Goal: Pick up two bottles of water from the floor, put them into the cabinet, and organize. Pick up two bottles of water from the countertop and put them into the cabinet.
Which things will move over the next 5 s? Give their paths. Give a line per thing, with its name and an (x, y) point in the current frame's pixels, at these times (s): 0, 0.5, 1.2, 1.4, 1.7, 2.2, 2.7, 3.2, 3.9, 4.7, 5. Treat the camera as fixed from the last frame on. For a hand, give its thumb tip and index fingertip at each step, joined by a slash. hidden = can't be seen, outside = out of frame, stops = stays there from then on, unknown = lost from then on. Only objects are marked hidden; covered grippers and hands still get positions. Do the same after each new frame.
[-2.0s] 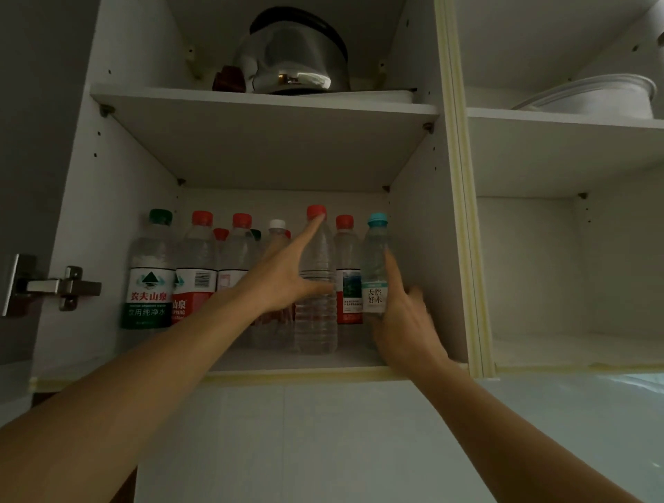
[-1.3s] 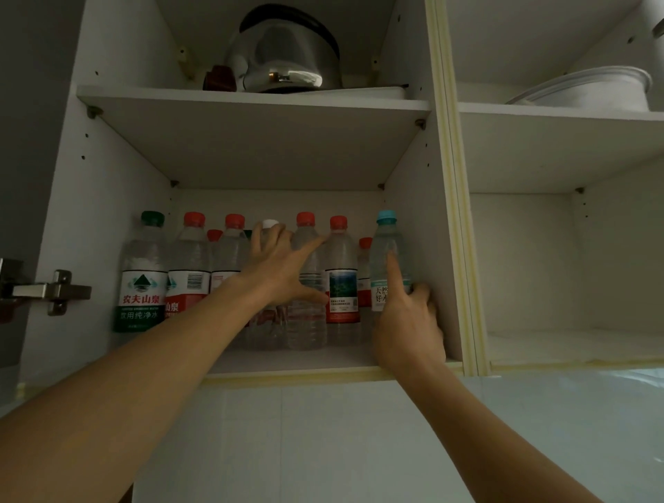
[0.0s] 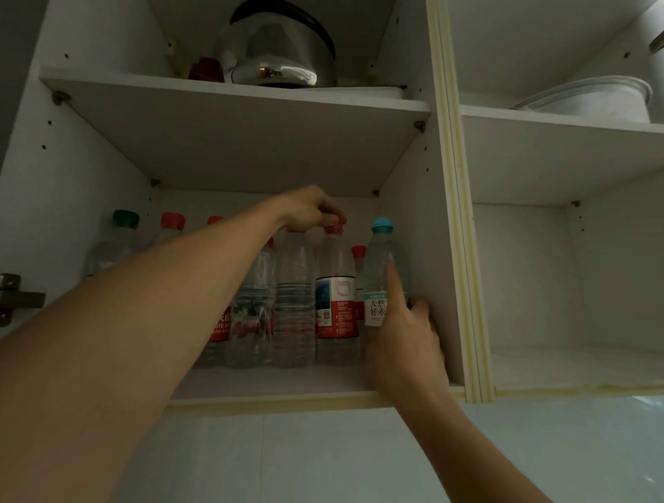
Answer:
bottle with teal cap: (384, 295) (375, 295) (372, 295) (370, 295) (370, 296) (377, 301) stops
left hand: (336, 220)/(345, 220) (346, 268)/(346, 205) (347, 342)/(344, 259) (340, 338)/(339, 257) (342, 339)/(340, 257) (341, 309)/(329, 255) outside outside outside outside outside
right hand: (371, 332)/(395, 253) (374, 334)/(386, 283) (383, 340)/(383, 296) (386, 338)/(368, 259) (379, 345)/(361, 265) (365, 333)/(372, 286) outside outside outside outside outside

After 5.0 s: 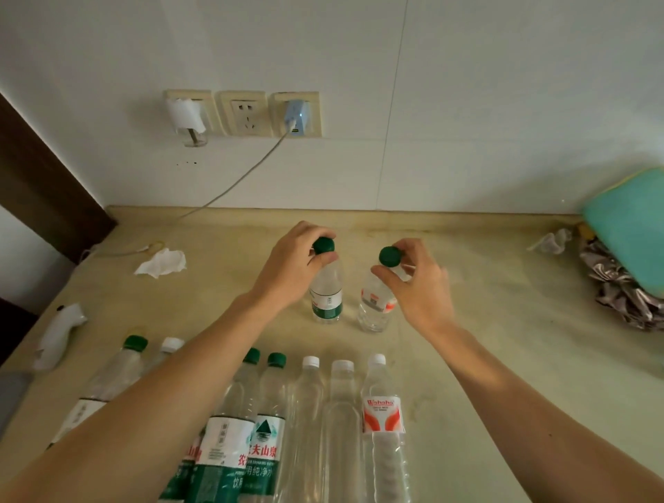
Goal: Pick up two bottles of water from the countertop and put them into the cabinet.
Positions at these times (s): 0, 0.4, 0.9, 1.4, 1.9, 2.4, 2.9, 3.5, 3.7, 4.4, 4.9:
green-capped bottle with red and white label: (380, 292) (384, 286) (395, 288) hidden hidden hidden hidden hidden hidden hidden hidden
green-capped bottle with green label: (184, 467) (184, 467) (184, 467) (184, 467) (184, 467) (184, 467) (184, 467) (184, 467) (184, 467) (184, 467) (177, 444)
left hand: (333, 255)/(332, 237) (347, 303)/(317, 263) (344, 297)/(317, 263) (314, 130)/outside unknown
right hand: (373, 267)/(391, 250) (364, 320)/(389, 281) (372, 319)/(394, 293) (376, 235)/(472, 163) unknown

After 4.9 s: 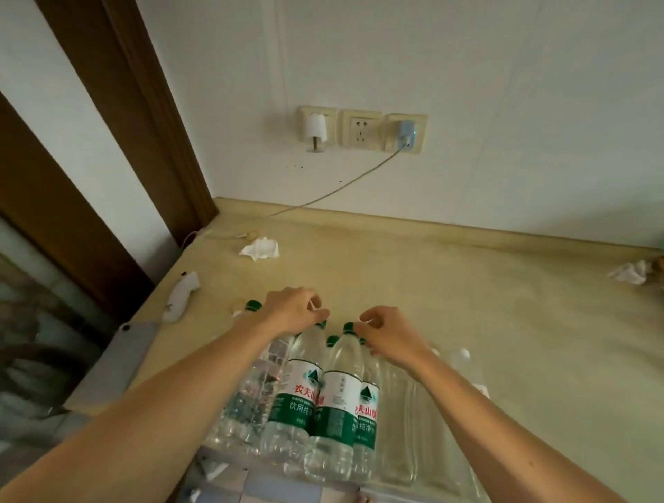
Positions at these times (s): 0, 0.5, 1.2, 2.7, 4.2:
green-capped bottle with green label: (297, 392) (298, 397) (327, 287) (352, 282) hidden
green-capped bottle with green label: (338, 402) (340, 403) (365, 322) (405, 278) hidden
left hand: (332, 310)/(320, 307) (335, 319)/(321, 321) (343, 226)/(347, 219) (369, 299)/(341, 272) unknown
right hand: (353, 323)/(360, 318) (340, 323)/(343, 337) (386, 255)/(396, 254) (386, 299)/(408, 274) unknown

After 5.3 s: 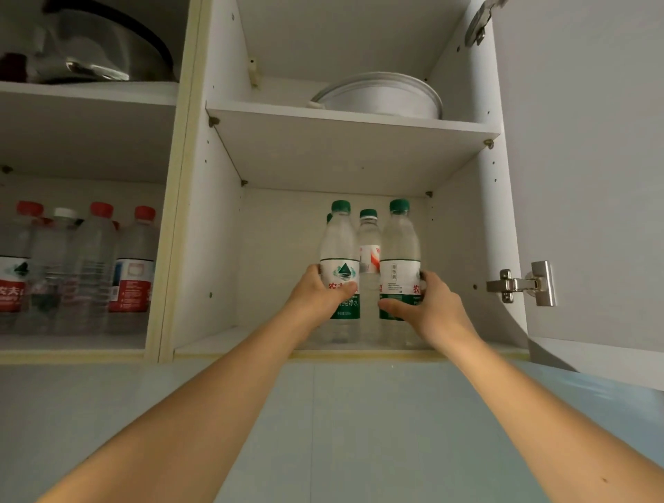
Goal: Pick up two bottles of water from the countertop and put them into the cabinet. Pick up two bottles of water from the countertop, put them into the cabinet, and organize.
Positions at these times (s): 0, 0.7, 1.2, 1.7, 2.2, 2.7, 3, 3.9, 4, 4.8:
left hand: (355, 282)/(334, 270) (339, 280)/(311, 262) outside outside outside outside outside outside outside outside
right hand: (381, 299)/(405, 277) (409, 331)/(415, 304) outside outside outside outside outside outside outside outside

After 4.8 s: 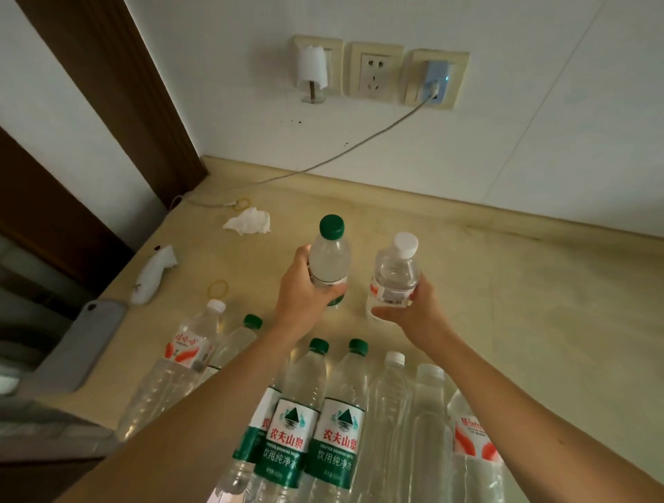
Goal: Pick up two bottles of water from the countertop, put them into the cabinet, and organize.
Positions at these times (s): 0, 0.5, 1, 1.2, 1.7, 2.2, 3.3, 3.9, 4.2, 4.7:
green-capped bottle with green label: (330, 264) (435, 88) hidden hidden hidden hidden hidden hidden hidden hidden
white-capped bottle with red and white label: (393, 280) outside hidden hidden hidden hidden hidden hidden hidden hidden
left hand: (351, 281)/(324, 255) (467, 181)/(408, 83) unknown
right hand: (373, 313)/(390, 278) (488, 234)/(571, 157) unknown

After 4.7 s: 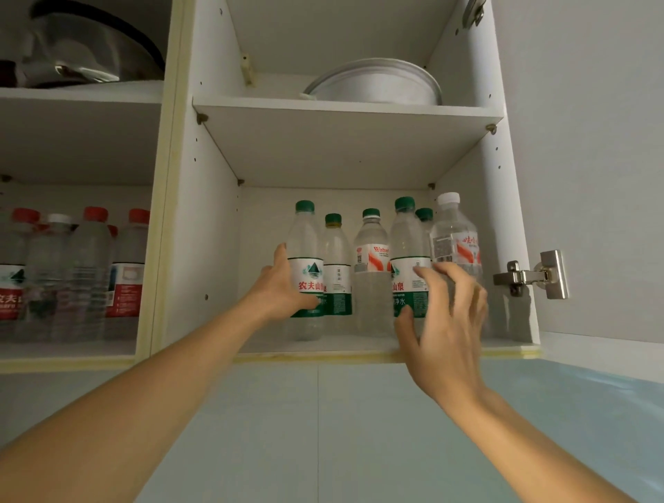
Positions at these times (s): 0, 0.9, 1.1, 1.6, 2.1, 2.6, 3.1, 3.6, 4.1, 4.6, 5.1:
green-capped bottle with yellow neck ring: (335, 275) (335, 275) (333, 280) (309, 281) (299, 283) (297, 282) (298, 281) (298, 279) (288, 280) (282, 282) (280, 281)
green-capped bottle with green label: (305, 273) (265, 275) (265, 276) (253, 279) (251, 280) (245, 280) (249, 281) (252, 280) (257, 279) (249, 280) (249, 278)
left hand: (318, 304)/(292, 243) (271, 305)/(252, 251) (269, 303)/(247, 249) (257, 304)/(231, 252) (261, 301)/(274, 229) (253, 301)/(263, 239) (253, 301)/(261, 238) (245, 295)/(250, 235) stops
right hand: (409, 308)/(419, 270) (314, 274)/(339, 259) (299, 286)/(326, 274) (293, 304)/(307, 288) (290, 302)/(301, 284) (288, 302)/(299, 287) (288, 301)/(298, 287) (293, 309)/(297, 293) (278, 309)/(292, 287) (271, 308)/(289, 289) (273, 314)/(291, 283)

